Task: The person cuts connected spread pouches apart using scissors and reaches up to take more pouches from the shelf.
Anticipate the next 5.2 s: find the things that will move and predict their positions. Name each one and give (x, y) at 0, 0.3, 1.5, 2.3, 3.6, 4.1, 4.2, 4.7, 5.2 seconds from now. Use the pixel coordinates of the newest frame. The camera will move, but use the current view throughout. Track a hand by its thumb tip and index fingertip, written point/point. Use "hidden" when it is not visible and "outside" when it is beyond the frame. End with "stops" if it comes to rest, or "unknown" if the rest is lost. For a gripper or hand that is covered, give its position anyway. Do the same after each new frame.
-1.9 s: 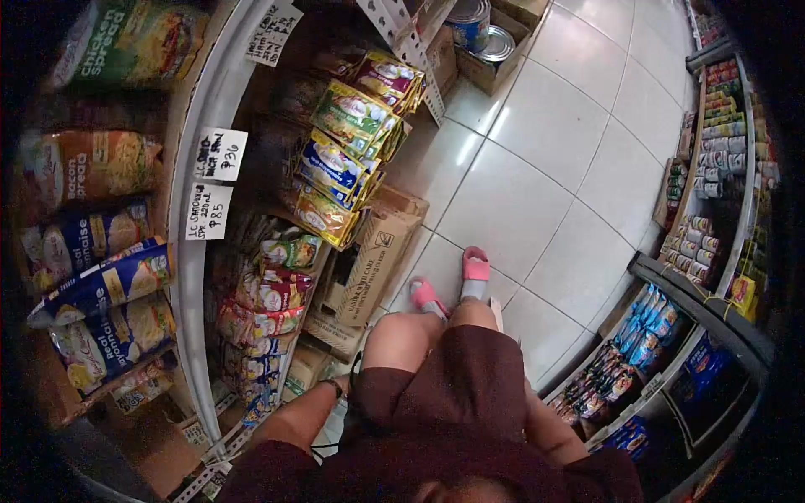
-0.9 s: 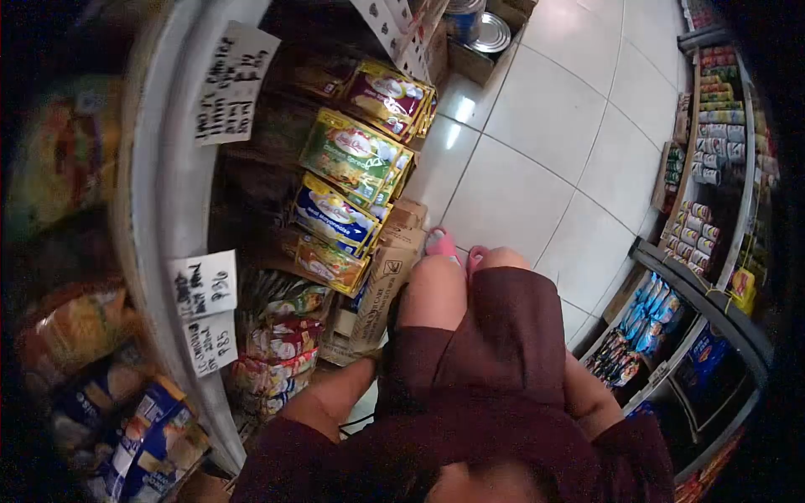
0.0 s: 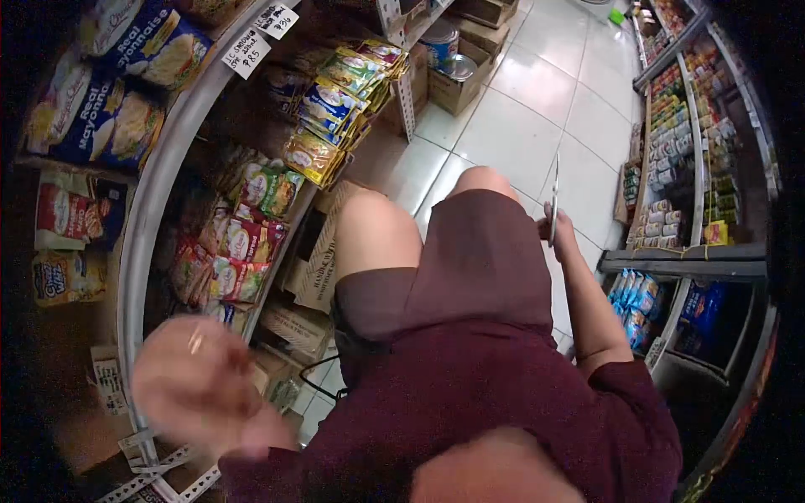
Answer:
metal scissors: (555, 201) (557, 139) (440, 299) (515, 193) (419, 144) (433, 163) stops
orange spread pouch: hidden hidden hidden hidden (377, 187) (408, 207) stops
left hand: (233, 413)/(246, 404) outside (365, 451)/(347, 456) (325, 278)/(305, 292) (352, 234)/(373, 206) (320, 162)/(311, 148) (324, 164)/(313, 153) (307, 154)/(307, 152) (280, 138)/(281, 120)
right hand: (546, 204)/(542, 219) (546, 146)/(536, 162) (482, 306)/(457, 299) (507, 242)/(503, 233) (395, 176)/(382, 166) (415, 193)/(405, 187) (418, 192)/(408, 186) (416, 193)/(403, 189) (415, 191)/(401, 188)

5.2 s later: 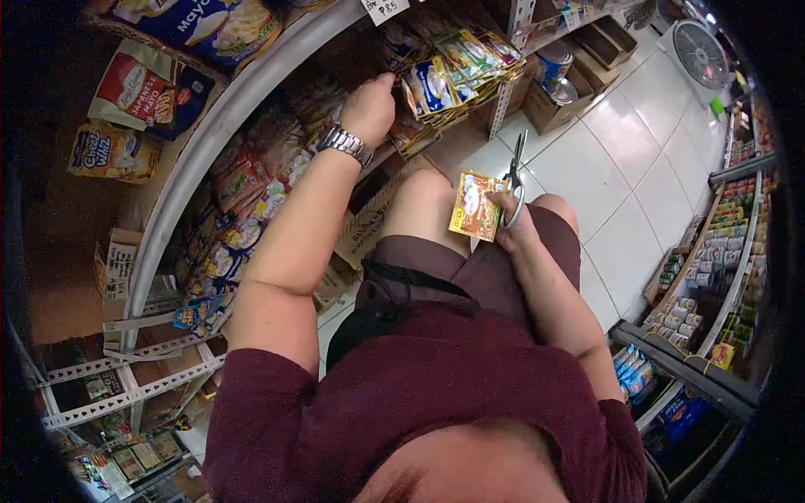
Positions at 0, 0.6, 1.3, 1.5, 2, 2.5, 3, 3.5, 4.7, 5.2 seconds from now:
metal scissors: (516, 175) (510, 183) (492, 184) stops
orange spread pouch: (478, 206) (475, 193) (468, 198) (467, 195) (466, 193) stops
orange spread pouch: hidden (450, 168) (449, 221) stops
stack of orange spread pouches: hidden hidden hidden hidden (346, 58) (308, 104) stops
left hand: (384, 93)/(389, 76) (434, 195)/(448, 171) (384, 98)/(378, 92) (377, 93)/(372, 88) (329, 59)/(327, 41) (308, 128)/(312, 98) (390, 103)/(387, 98) (363, 67)/(360, 69) (414, 140)/(404, 126) (423, 127)/(405, 103)
right hand: (490, 194)/(477, 185) (506, 182)/(483, 178) (462, 210)/(462, 197) (461, 210)/(462, 193) (460, 207)/(458, 198) stops

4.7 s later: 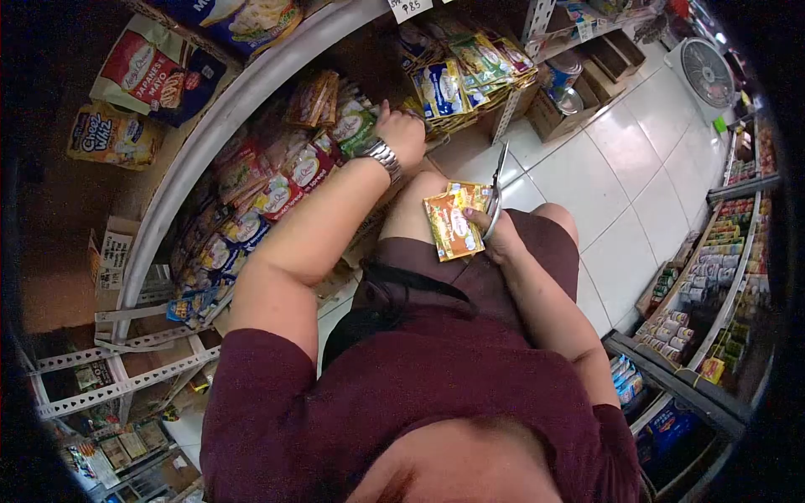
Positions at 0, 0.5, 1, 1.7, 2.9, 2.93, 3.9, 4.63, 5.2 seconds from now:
metal scissors: (497, 191) (495, 191) (494, 192) (495, 191) (497, 195) (497, 194) (497, 195) (497, 192) (457, 209)
orange spread pouch: (472, 196) (469, 195) (471, 195) (469, 194) (472, 196) (472, 196) (471, 196) (470, 194) (438, 224)
orange spread pouch: (453, 225) (459, 221) (460, 219) (465, 215) (462, 226) (462, 225) (457, 228) (452, 229) (412, 268)
strip of connected orange spread pouches: hidden hidden hidden hidden (427, 131) (428, 130) (431, 138) (390, 170) (357, 194)
left hand: (423, 142)/(414, 127) (433, 129)/(416, 104) (464, 112)/(442, 73) (465, 109)/(464, 75) (417, 145)/(405, 127) (417, 144)/(405, 126) (428, 166)/(411, 125) (380, 214)/(395, 147) (301, 172)/(370, 143)
right hand: (466, 212)/(465, 206) (465, 212)/(463, 206) (466, 211)/(464, 204) (465, 210)/(463, 203) (467, 212)/(465, 205) (467, 212)/(465, 206) (466, 212)/(463, 204) (465, 213)/(461, 204) (432, 245)/(441, 221)

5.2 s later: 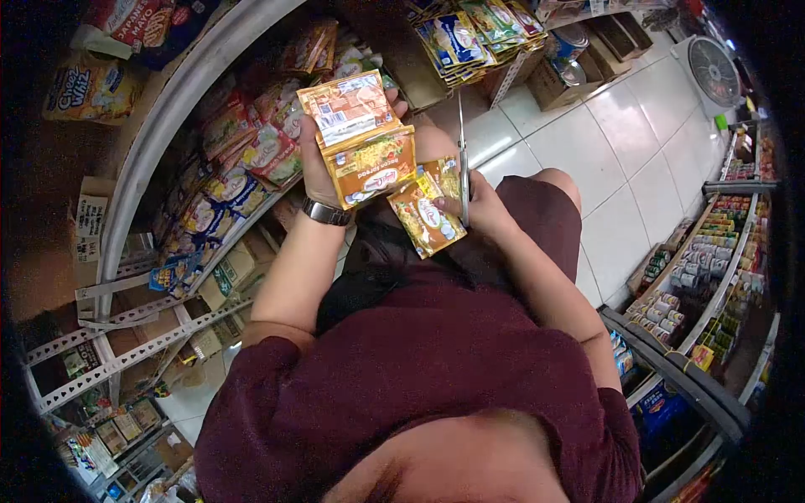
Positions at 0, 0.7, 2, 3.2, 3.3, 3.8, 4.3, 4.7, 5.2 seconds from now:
metal scissors: (463, 163) (469, 150) (554, 128) (538, 220) (537, 222) (529, 212) stops
strip of connected orange spread pouches: (358, 138) (383, 147) (461, 182) (444, 143) (445, 140) (462, 140) stops
left hand: (297, 112)/(374, 86) (339, 110)/(403, 103) (444, 168)/(462, 165) (429, 113)/(429, 88) (432, 111)/(434, 84) (442, 122)/(451, 93) (445, 129)/(455, 92) stops
right hand: (435, 200)/(444, 176) (462, 177)/(473, 177) (514, 157)/(508, 145) (555, 256)/(539, 246) (557, 260)/(541, 250) (547, 251)/(530, 235) stops

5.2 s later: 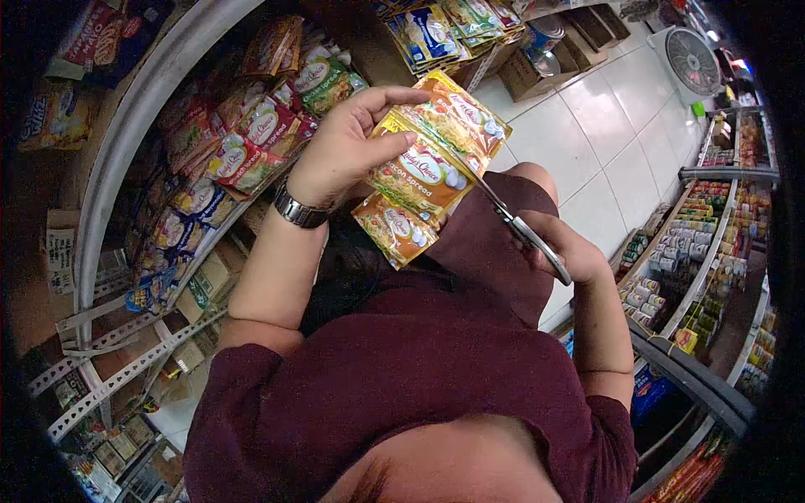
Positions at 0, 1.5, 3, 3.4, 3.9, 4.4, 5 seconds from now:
metal scissors: (506, 214) (483, 207) (475, 200) (523, 170) (597, 185) (611, 188) (602, 184)
strip of connected orange spread pouches: (436, 146) (450, 167) (449, 190) (446, 196) (507, 193) (524, 191) (515, 190)
orange spread pouch: hidden hidden hidden (472, 132) (385, 65) (384, 65) (391, 75)
left hand: (417, 139)/(431, 97) (434, 178)/(458, 118) (423, 178)/(453, 130) (430, 163)/(449, 124) (377, 50)/(376, 45) (371, 45)/(374, 41) (377, 59)/(369, 48)
right hand: (524, 260)/(507, 235) (488, 250)/(501, 237) (478, 250)/(479, 229) (471, 219)/(488, 209) (542, 219)/(542, 206) (557, 215)/(564, 207) (547, 213)/(557, 207)

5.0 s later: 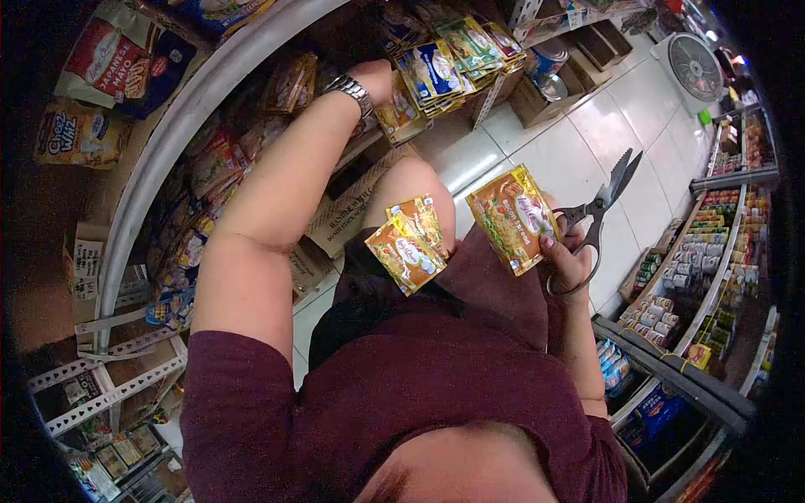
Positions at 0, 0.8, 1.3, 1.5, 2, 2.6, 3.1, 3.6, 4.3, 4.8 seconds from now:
metal scissors: (597, 209) (586, 192) (572, 168) (550, 202) (513, 237) (508, 238) (505, 237) (484, 231) stops
strip of connected orange spread pouches: (514, 219) (506, 206) (474, 199) (440, 171) (438, 172) (442, 174) (439, 174) (439, 185) (442, 201) (436, 198)
left hand: (386, 96)/(379, 85) (434, 122)/(422, 118) (456, 192)/(466, 170) (428, 166)/(435, 145) (421, 162)/(432, 136) (426, 167)/(437, 142) (425, 167)/(436, 143) (426, 190)/(440, 132) (432, 203)/(452, 137) (431, 204)/(452, 140)
right hand: (545, 240)/(555, 234) (536, 226)/(547, 213) (533, 197)/(531, 192) (550, 219)/(542, 218) (529, 279)/(514, 255) (526, 280)/(508, 254) (514, 278)/(525, 264) (498, 281)/(518, 267) (485, 282)/(499, 265) (491, 282)/(505, 267)

